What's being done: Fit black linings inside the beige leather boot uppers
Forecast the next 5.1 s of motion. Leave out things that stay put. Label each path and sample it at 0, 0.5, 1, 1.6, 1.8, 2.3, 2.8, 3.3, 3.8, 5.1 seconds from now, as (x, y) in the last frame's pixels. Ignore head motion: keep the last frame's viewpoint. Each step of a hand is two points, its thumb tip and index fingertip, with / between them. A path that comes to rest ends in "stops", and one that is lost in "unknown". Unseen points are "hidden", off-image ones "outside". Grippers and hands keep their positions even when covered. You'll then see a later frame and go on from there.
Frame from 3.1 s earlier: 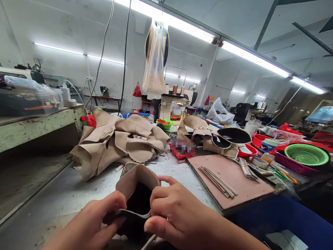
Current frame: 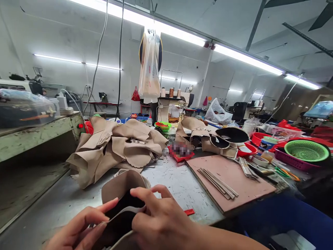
beige leather boot upper with black lining: (124, 212) (125, 215) (119, 224) (117, 232) (116, 232) (117, 232) (117, 234) (113, 243) outside outside
right hand: (132, 229)/(139, 228) (133, 230)/(141, 230) (132, 232)/(137, 231) (130, 215)/(137, 215) (129, 213)/(137, 215) (130, 215)/(138, 217) (130, 218)/(139, 220) (115, 227)/(129, 227) (117, 235)/(130, 235) (133, 229)/(146, 225)

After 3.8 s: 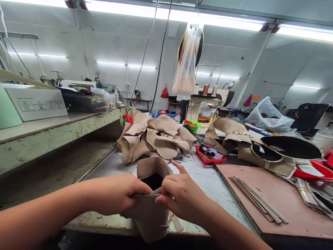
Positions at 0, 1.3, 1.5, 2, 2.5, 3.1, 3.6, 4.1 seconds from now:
beige leather boot upper with black lining: (152, 205) (160, 211) (159, 212) (159, 212) (163, 208) (166, 204) (167, 202) (180, 194)
right hand: (156, 196)/(166, 200) (169, 196)/(180, 197) (165, 197)/(177, 200) (175, 197)/(184, 201) (178, 195)/(189, 197) (183, 181)/(191, 189) (186, 185)/(194, 192) (185, 182)/(196, 185)

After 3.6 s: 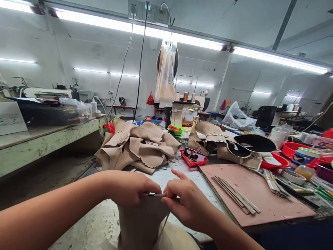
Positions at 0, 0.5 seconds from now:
beige leather boot upper with black lining: (146, 222) (160, 210)
left hand: (135, 202)/(153, 207) (144, 197)/(150, 197)
right hand: (165, 198)/(173, 205) (166, 194)/(176, 196)

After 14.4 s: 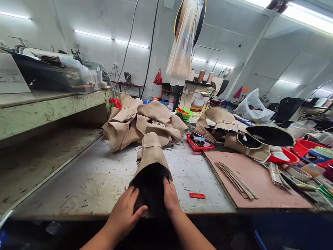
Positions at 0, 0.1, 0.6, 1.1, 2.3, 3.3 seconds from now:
beige leather boot upper with black lining: (152, 170) (152, 171) (154, 171) (157, 170) (160, 171) (160, 172)
left hand: (146, 200)/(142, 190) (146, 189)/(145, 187) (143, 185)/(139, 193) (144, 183)/(146, 182) (147, 194)/(149, 192) (145, 198)/(147, 201)
right hand: (164, 176)/(157, 174) (163, 176)/(157, 175) (159, 178)/(155, 177) (159, 180)/(158, 178) (163, 194)/(163, 190) (167, 197)/(165, 182)

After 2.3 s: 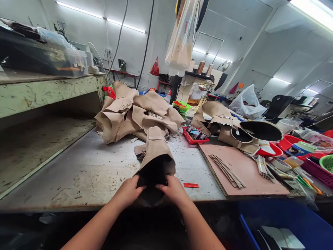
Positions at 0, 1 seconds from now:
left hand: (143, 185)/(144, 184) (141, 190)/(142, 193)
right hand: (158, 185)/(158, 181) (162, 188)/(160, 174)

